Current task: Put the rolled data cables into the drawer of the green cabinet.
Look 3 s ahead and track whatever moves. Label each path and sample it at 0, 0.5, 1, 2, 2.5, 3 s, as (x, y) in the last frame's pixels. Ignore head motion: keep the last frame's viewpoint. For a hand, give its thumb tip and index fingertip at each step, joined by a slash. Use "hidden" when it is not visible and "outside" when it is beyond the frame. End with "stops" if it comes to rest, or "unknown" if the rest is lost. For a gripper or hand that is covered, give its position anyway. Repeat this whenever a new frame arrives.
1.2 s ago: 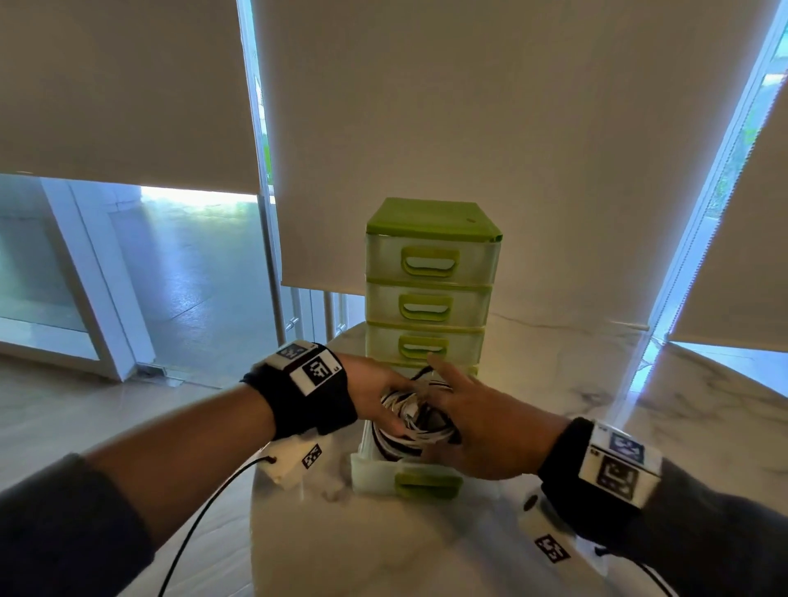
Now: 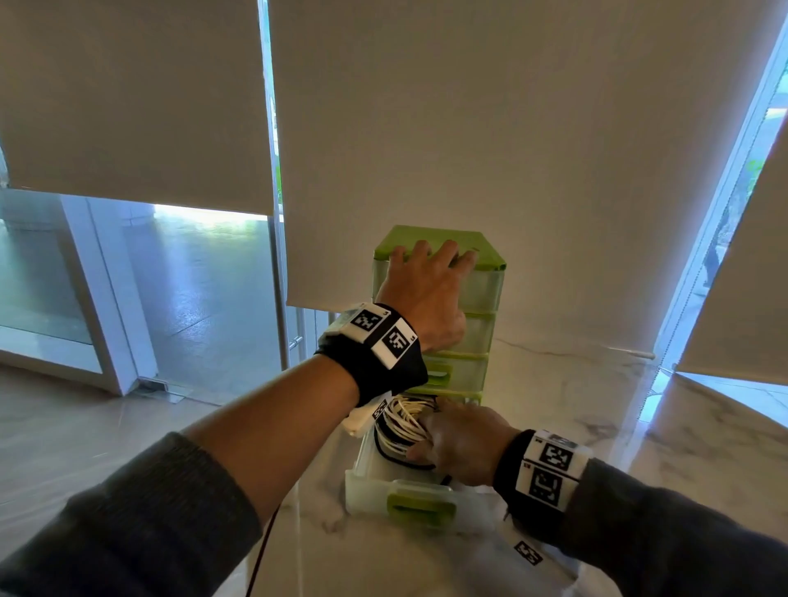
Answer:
bundle of coiled black and white cables: (408, 428) (412, 416) (412, 411) (409, 400) (409, 400) hidden
translucent drawer with green handle: (419, 485) (419, 485) (419, 485) (389, 450) (395, 423) (398, 402)
green plastic drawer cabinet: (437, 330) (437, 330) (436, 331) (420, 328) (419, 327) (416, 323)
left hand: (456, 309)/(469, 255) (462, 297)/(471, 255) (460, 307)/(469, 256) (355, 451)/(374, 354) (364, 424)/(371, 346) (369, 382)/(371, 343)
right hand: (407, 452)/(431, 439) (443, 415)/(427, 408) (398, 444)/(421, 447) (444, 475)/(454, 371) (436, 436)/(456, 359) (435, 404)/(461, 365)

